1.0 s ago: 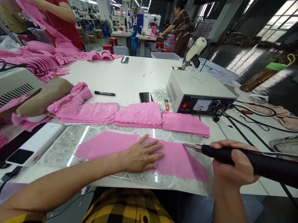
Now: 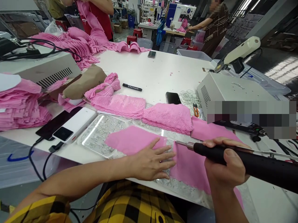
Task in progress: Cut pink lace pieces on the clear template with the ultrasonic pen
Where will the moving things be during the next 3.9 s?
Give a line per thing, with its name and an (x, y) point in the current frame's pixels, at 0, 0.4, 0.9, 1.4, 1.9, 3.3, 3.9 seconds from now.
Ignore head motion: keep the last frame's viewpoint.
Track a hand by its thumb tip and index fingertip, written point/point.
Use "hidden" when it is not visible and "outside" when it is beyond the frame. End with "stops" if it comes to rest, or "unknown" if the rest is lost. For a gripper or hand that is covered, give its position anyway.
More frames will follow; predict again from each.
black ultrasonic pen with metal tip: (243, 162) (245, 161) (242, 171) (246, 178) (246, 187) (266, 217) (268, 184)
left hand: (169, 179)/(175, 164) (169, 180)/(174, 165) (166, 195)/(172, 176) (165, 196)/(173, 177) (161, 183)/(172, 175) (146, 160)/(155, 152) (166, 175)/(173, 162)
right hand: (225, 152)/(225, 145) (225, 152)/(226, 146) (230, 164)/(227, 156) (236, 170)/(232, 161) (238, 180)/(234, 170) (277, 218)/(271, 201) (249, 173)/(251, 164)

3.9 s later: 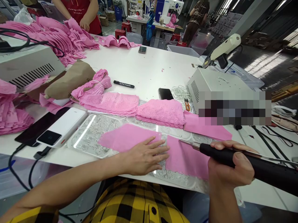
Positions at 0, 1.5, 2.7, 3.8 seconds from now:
black ultrasonic pen with metal tip: (249, 165) outside outside outside
right hand: (234, 158)/(236, 150) (283, 173)/(284, 167) (289, 179)/(291, 172) outside

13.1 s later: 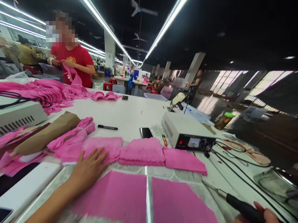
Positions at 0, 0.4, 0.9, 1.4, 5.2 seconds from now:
black ultrasonic pen with metal tip: hidden (264, 216) (268, 220) outside hidden
left hand: (105, 162)/(108, 153) (113, 164)/(116, 154) outside outside outside

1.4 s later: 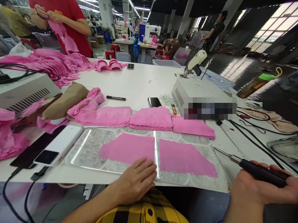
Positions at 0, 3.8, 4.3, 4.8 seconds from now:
black ultrasonic pen with metal tip: (269, 176) hidden hidden (222, 150)
left hand: (155, 184)/(158, 175) (152, 186)/(154, 180) (142, 156)/(147, 153) (146, 155)/(150, 147)

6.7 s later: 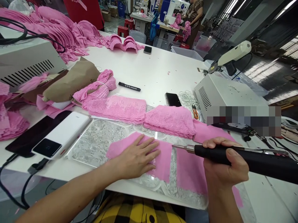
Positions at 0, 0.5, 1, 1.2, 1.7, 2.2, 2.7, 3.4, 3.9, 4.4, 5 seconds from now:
black ultrasonic pen with metal tip: (244, 160) (243, 167) (244, 170) (242, 172) (240, 172) (227, 156) (217, 154) (198, 146) (196, 145) (185, 140) (176, 138)
left hand: (157, 167)/(161, 152) (156, 167)/(160, 152) (156, 168)/(161, 152) (156, 168)/(161, 152) (157, 170)/(161, 152) (127, 162)/(135, 148) (125, 163)/(130, 150) (119, 166)/(125, 152) (119, 167)/(124, 154) (109, 162)/(116, 154) (107, 161)/(112, 157)
right hand: (230, 154)/(225, 148) (232, 163)/(225, 153) (236, 165)/(229, 156) (234, 169)/(227, 160) (233, 167)/(226, 158) (211, 150)/(209, 142) (201, 146)/(199, 140) (183, 138)/(182, 132) (184, 137)/(184, 132) (169, 130)/(170, 127) (163, 130)/(164, 128)

